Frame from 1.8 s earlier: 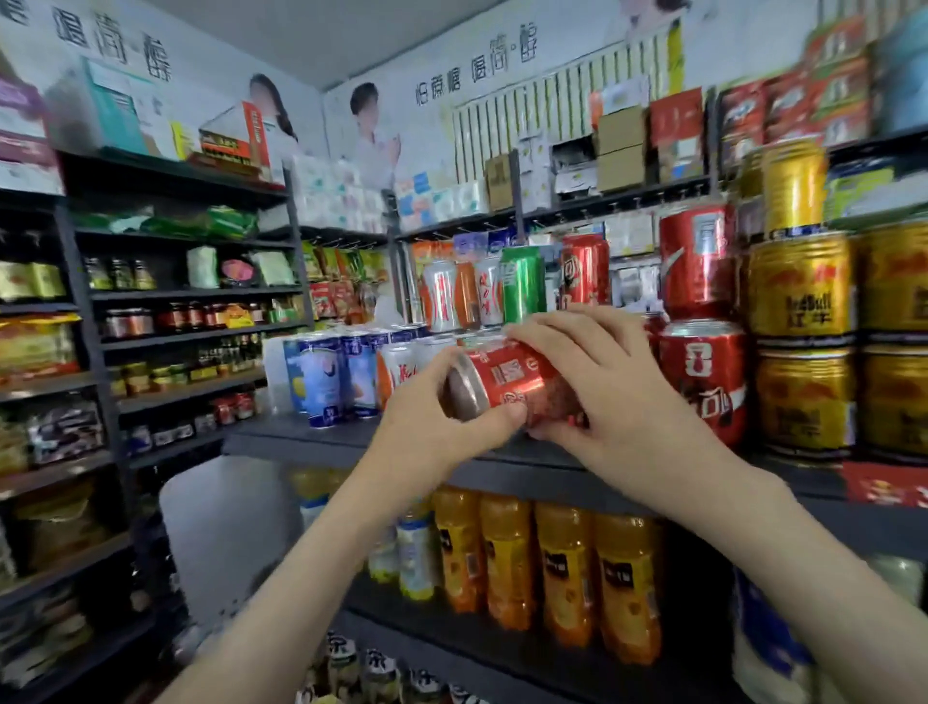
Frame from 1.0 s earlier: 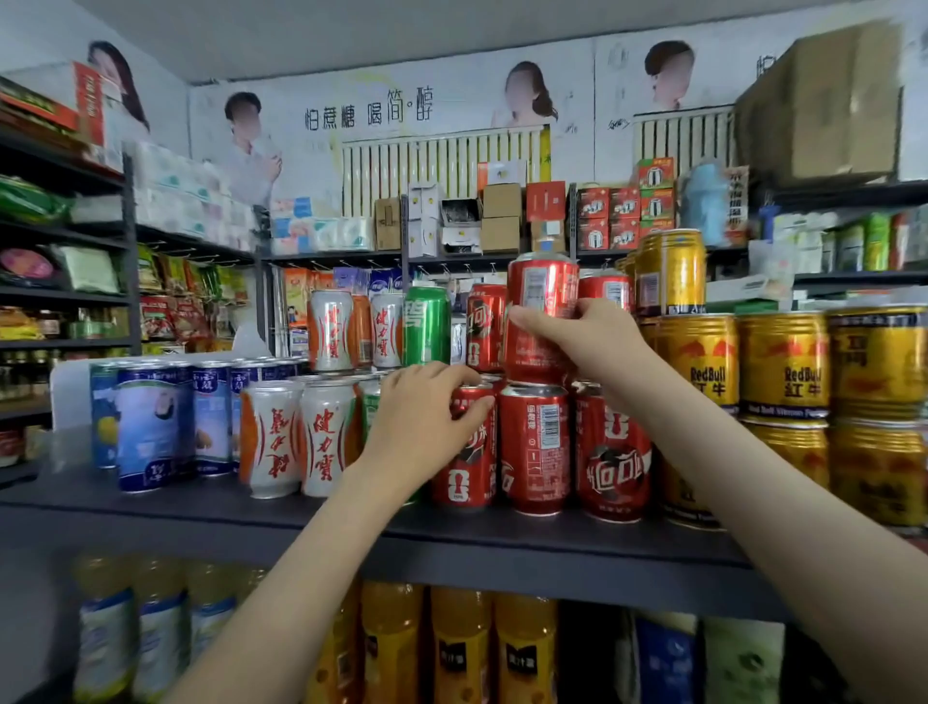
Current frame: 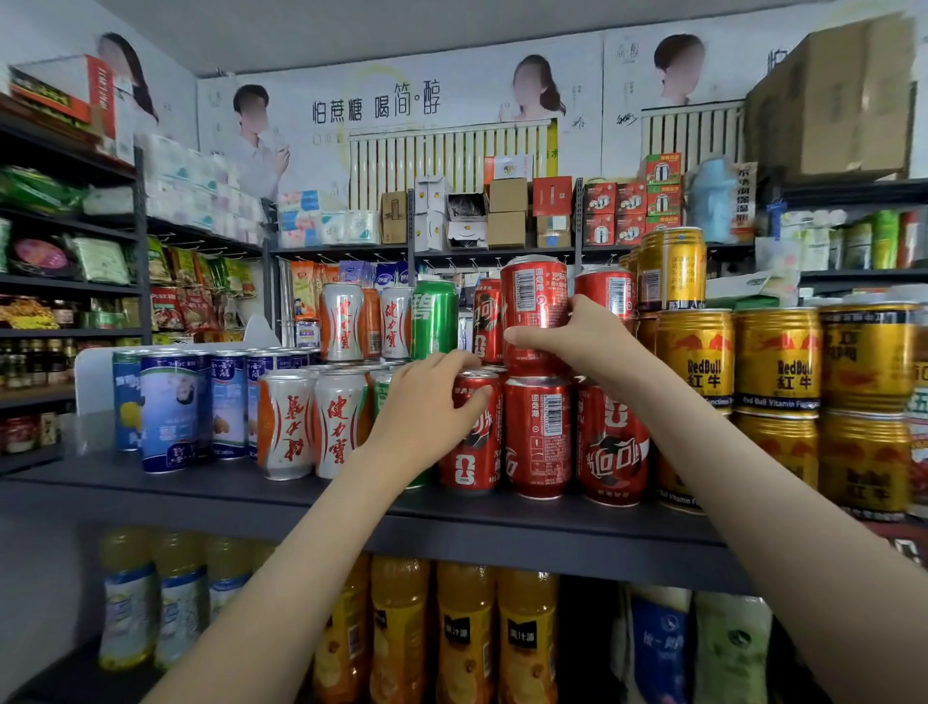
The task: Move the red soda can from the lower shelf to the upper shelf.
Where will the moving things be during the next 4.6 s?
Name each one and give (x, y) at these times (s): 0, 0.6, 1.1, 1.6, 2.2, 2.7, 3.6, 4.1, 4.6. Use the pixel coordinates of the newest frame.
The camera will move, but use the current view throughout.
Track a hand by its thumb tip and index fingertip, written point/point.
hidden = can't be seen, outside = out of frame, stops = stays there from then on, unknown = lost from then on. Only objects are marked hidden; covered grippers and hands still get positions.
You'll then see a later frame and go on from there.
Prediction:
left hand: (490, 382)/(481, 353) (503, 363)/(490, 325) (516, 363)/(502, 297) (529, 399)/(510, 344) outside outside outside outside unknown
right hand: (500, 334)/(535, 309) (499, 337)/(535, 310) (508, 350)/(566, 280) (561, 363)/(604, 298) outside outside outside outside unknown

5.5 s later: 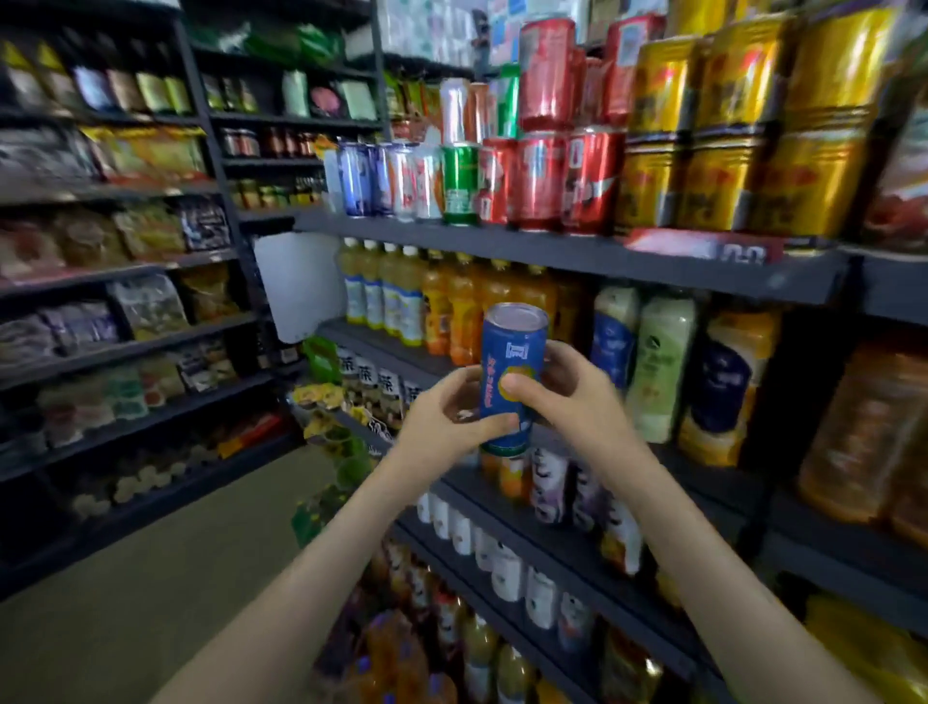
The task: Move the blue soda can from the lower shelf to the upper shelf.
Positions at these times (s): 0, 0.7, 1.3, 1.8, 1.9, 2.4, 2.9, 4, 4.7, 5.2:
blue can with yellow lemon print: (512, 377) (289, 172) (326, 181) stops
left hand: (519, 415)/(502, 374) (311, 203)/(307, 183) (335, 191)/(329, 191) (309, 199)/(306, 181) (318, 232)/(318, 218) (523, 497)/(536, 489) outside unknown
right hand: (497, 380)/(514, 342) (300, 204)/(307, 178) (341, 202)/(367, 184) (334, 206)/(347, 178) (336, 234)/(344, 211) (550, 537)/(581, 524) outside outside outside outside/(815, 694)

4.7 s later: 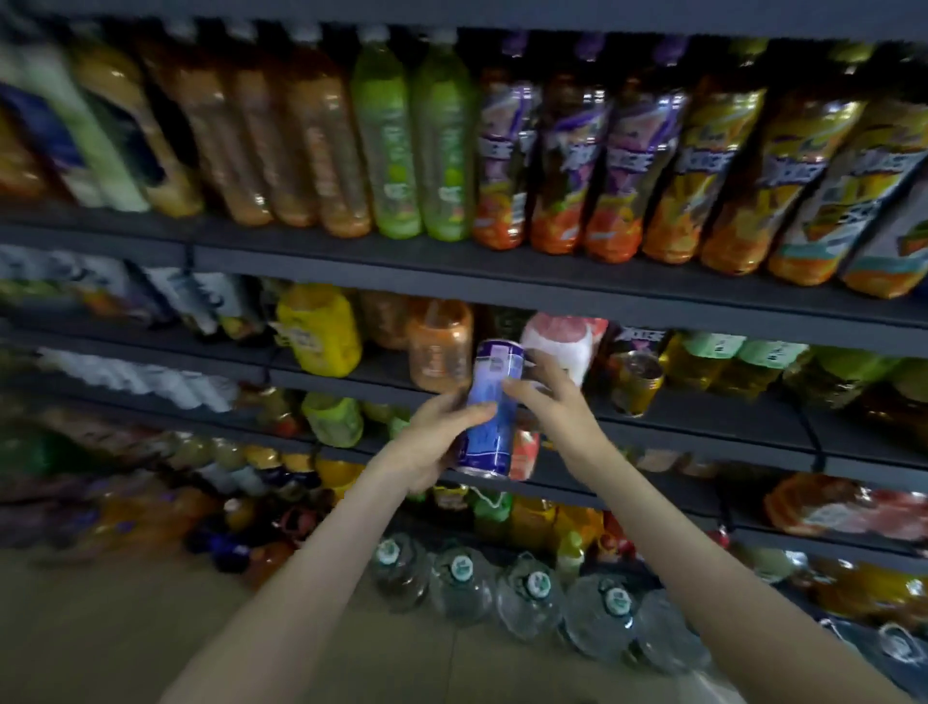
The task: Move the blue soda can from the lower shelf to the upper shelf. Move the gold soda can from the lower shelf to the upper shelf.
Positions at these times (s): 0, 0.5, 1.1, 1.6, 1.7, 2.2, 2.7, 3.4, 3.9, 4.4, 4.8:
blue and lavender can: (490, 408) (70, 332) outside outside outside outside outside outside stops
left hand: (496, 411)/(503, 397) (115, 346)/(109, 306) outside outside outside outside outside outside outside/(24, 348) (319, 429)/(338, 419) (523, 415)/(527, 409)
right hand: (502, 380)/(514, 354) (80, 330)/(89, 313) outside outside outside outside outside outside (2, 371)/(30, 353) (370, 502)/(384, 491) (592, 472)/(622, 461)

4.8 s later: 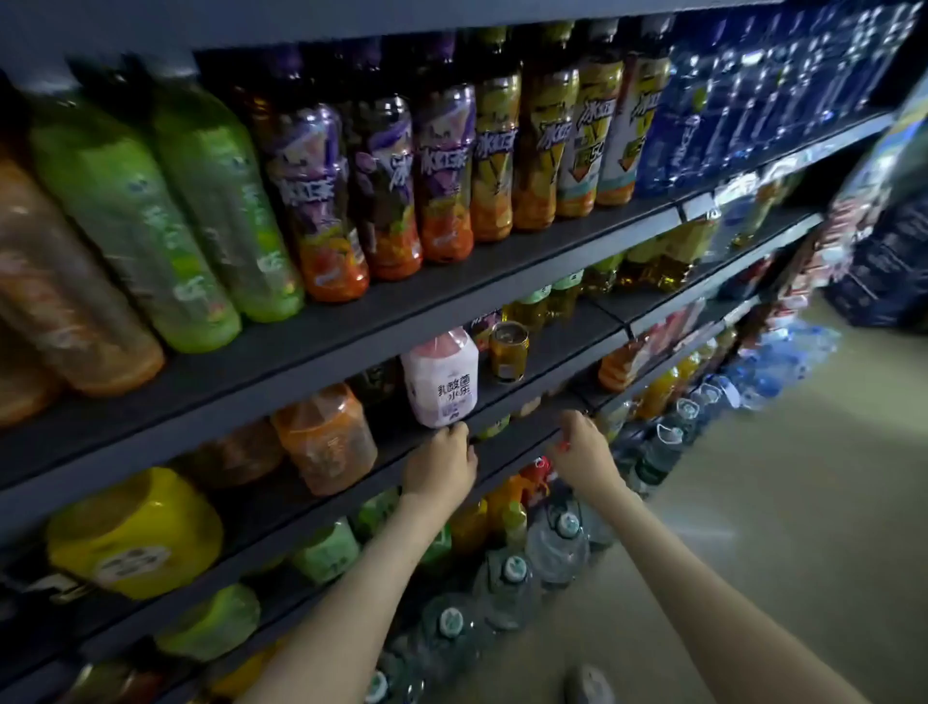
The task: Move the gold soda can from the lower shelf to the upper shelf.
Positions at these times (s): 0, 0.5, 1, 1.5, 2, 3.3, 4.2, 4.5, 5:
gold Red Bull can: (509, 351) (509, 347) (498, 403) outside hidden hidden hidden hidden hidden
left hand: (469, 440)/(463, 432) (506, 401)/(495, 398) (481, 376)/(479, 390) outside unknown
right hand: (547, 442)/(556, 417) (493, 370)/(505, 341) (495, 419)/(464, 367) outside unknown

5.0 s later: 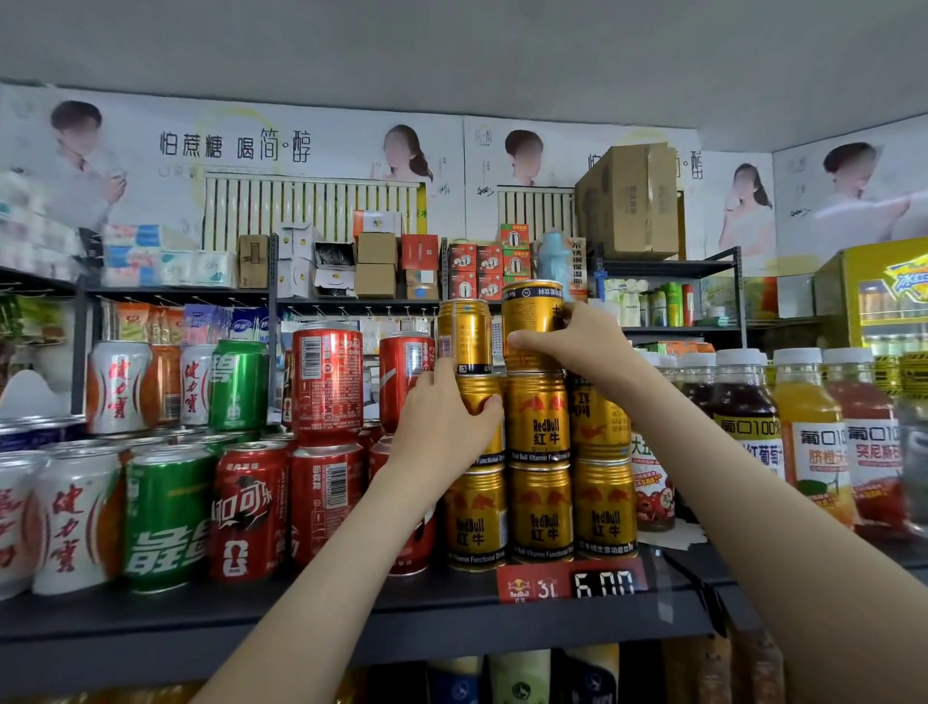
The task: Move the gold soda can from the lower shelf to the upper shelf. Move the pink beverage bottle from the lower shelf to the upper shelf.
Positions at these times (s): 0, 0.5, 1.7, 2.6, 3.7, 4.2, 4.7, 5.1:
gold Red Bull can: (534, 327) (531, 326) (511, 289) (534, 323) (534, 327) (532, 329) (532, 329) hidden
left hand: (497, 387)/(456, 348) (499, 390)/(460, 351) (498, 290)/(483, 286) (526, 370)/(499, 340) (517, 373)/(494, 341) (495, 398)/(476, 359) (517, 546)/(498, 484) outside
right hand: (504, 335)/(535, 320) (504, 335)/(538, 319) (532, 322)/(555, 231) (503, 341)/(536, 335) (514, 359)/(567, 287) (529, 378)/(562, 316) (573, 513)/(580, 465) outside

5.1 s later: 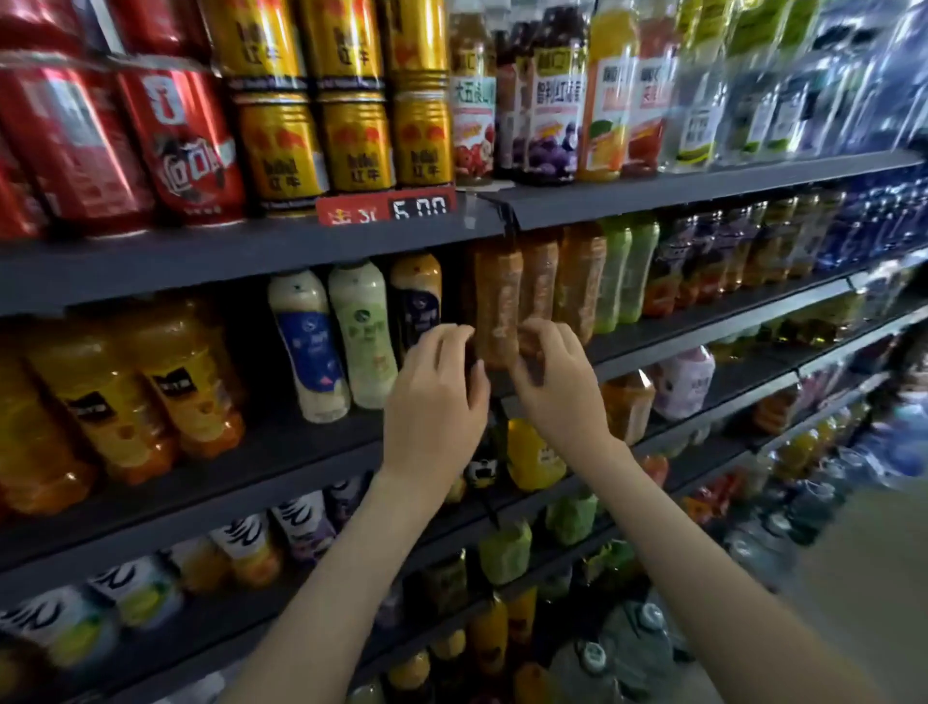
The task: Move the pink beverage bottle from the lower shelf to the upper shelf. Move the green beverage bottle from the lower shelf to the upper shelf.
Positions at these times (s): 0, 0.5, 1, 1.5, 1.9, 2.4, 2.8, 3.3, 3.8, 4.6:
pink drink bottle with white label: (683, 382) (683, 382) (683, 382) (683, 382) (684, 374) (716, 395) (775, 447) (791, 516) (726, 469) (667, 467)
peach drink bottle with coral label: (652, 472) (652, 472) (652, 472) (652, 472) (652, 472) (652, 472) (652, 472) (652, 472) (652, 472) (656, 513)
left hand: (477, 360)/(465, 332) (684, 448)/(660, 421) (711, 428)/(689, 412) (685, 423)/(660, 415) (691, 439)/(667, 433) (740, 437)/(701, 422) (832, 466)/(761, 449) (859, 538)/(799, 519) (683, 489)/(646, 476) (673, 512)/(637, 505)
right hand: (513, 354)/(518, 326) (742, 439)/(744, 420) (736, 422)/(749, 404) (704, 411)/(718, 386) (668, 381)/(704, 352) (716, 406)/(735, 374) (791, 452)/(780, 417) (790, 509)/(794, 500) (721, 478)/(744, 450) (658, 481)/(680, 446)

